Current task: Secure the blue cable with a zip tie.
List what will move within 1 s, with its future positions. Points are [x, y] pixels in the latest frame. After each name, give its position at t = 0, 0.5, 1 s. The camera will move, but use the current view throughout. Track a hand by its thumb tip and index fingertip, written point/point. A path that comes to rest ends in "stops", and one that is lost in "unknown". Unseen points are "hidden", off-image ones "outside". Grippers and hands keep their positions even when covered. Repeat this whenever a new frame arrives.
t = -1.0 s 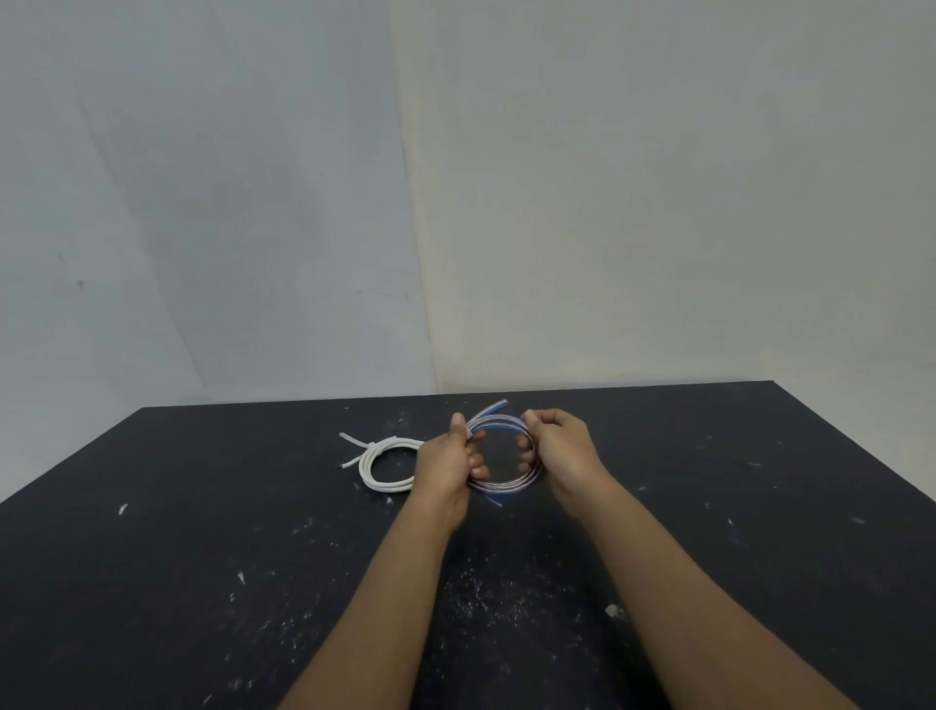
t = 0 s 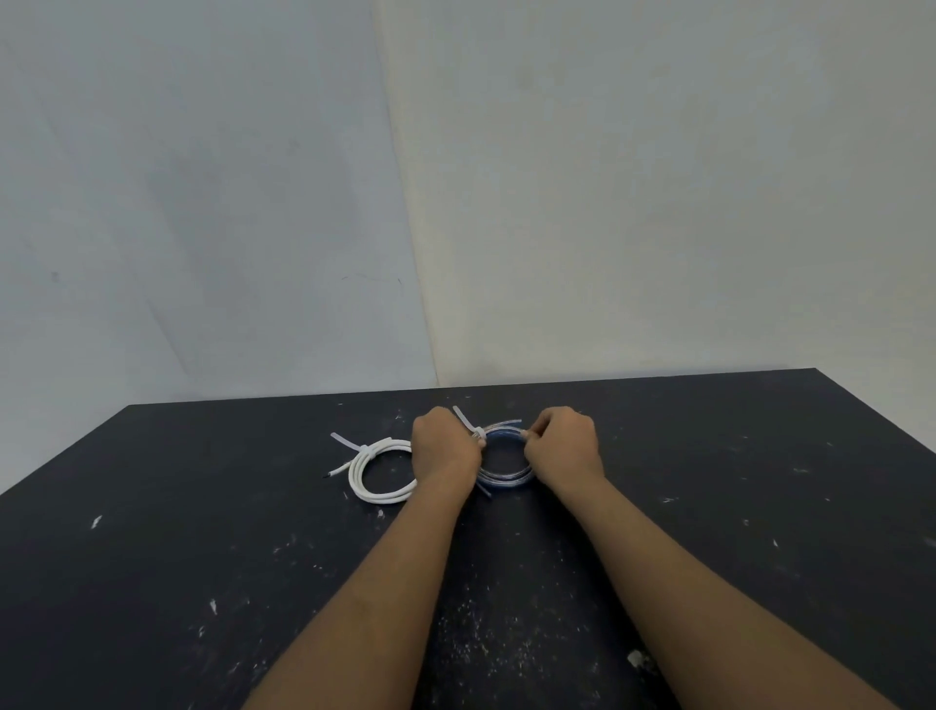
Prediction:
left hand: [483, 436]/[465, 436] [483, 437]/[464, 437] [473, 414]/[457, 425]

